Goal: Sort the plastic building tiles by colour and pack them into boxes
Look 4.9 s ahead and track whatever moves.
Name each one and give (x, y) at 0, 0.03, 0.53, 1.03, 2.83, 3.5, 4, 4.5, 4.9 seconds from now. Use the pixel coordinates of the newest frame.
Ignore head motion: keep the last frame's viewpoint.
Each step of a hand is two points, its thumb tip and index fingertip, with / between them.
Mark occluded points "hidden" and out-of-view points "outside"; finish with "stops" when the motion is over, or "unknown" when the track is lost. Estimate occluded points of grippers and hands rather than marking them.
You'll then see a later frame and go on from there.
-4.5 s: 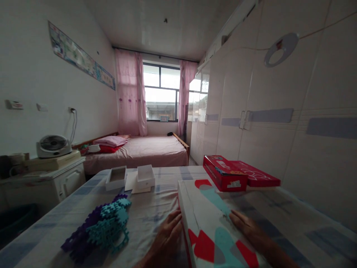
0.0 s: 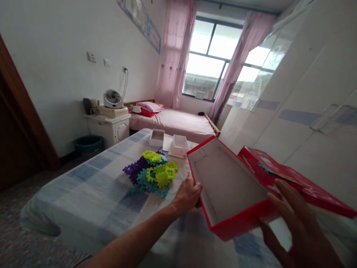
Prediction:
red open shoebox base: (229, 190) (230, 191) (224, 156) (205, 149) (208, 151) (208, 151) (212, 150) (210, 138) (219, 132)
white patterned shoebox lid: (282, 233) (282, 233) (282, 233) (282, 233) (263, 202) (242, 187) (244, 204) (237, 197) (209, 157)
left hand: (199, 186)/(200, 185) (201, 187)/(201, 187) (198, 169)/(198, 178) (197, 172)/(198, 179) (198, 174)/(199, 177) (198, 175)/(198, 174) (206, 161)/(206, 154) (204, 140)/(203, 139) (210, 134)/(208, 134)
right hand: (264, 218)/(264, 194) (267, 223)/(263, 200) (235, 177)/(235, 175) (212, 162)/(211, 154) (273, 257)/(262, 238) (244, 221)/(233, 216) (251, 252)/(237, 239) (240, 227)/(233, 224) (203, 165)/(200, 164)

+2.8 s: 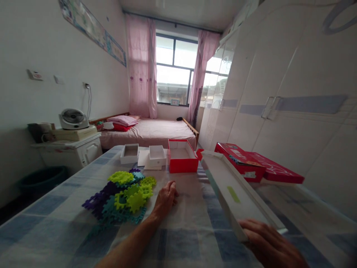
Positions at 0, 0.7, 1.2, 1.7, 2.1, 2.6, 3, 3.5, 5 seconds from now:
red open shoebox base: (182, 156) (182, 156) (185, 155) (183, 142) (189, 135) (184, 152) stops
white patterned shoebox lid: (234, 194) (216, 185) (221, 200) (215, 195) (187, 161) (184, 170) stops
red shoebox with hinged lid: (239, 162) (239, 162) (239, 162) (239, 162) (239, 162) (239, 162) (239, 162) (235, 160) (248, 198)
left hand: (175, 183)/(178, 185) (175, 183)/(177, 182) (181, 167)/(182, 159) (176, 146)/(176, 144) (179, 139)/(178, 139) (178, 158)/(178, 158) (186, 168)/(188, 159) (198, 212)/(208, 200) (226, 205)/(224, 202)
right hand: (249, 248)/(238, 232) (220, 220)/(211, 218) (231, 251)/(219, 240) (219, 228)/(213, 225) (181, 171)/(178, 170) (205, 195)/(199, 188) (248, 168)/(248, 160) (244, 162)/(240, 161) unknown

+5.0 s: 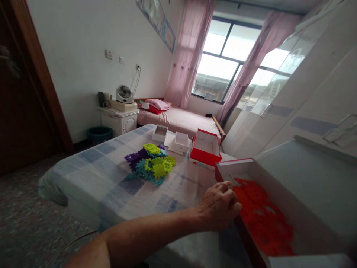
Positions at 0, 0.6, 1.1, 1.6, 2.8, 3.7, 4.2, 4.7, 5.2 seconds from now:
red shoebox with hinged lid: (268, 212) (212, 159) (194, 148) (192, 150) (206, 165) (277, 177) (252, 168) (236, 162) (236, 162)
bunch of orange tiles: (261, 216) (209, 169) (183, 158) (166, 168) (160, 168) stops
left hand: (240, 206)/(238, 203) (181, 167)/(178, 159) (176, 166)/(182, 163) (182, 169)/(192, 169) (186, 171)/(190, 175) (216, 202)/(219, 196) (207, 200)/(213, 195) stops

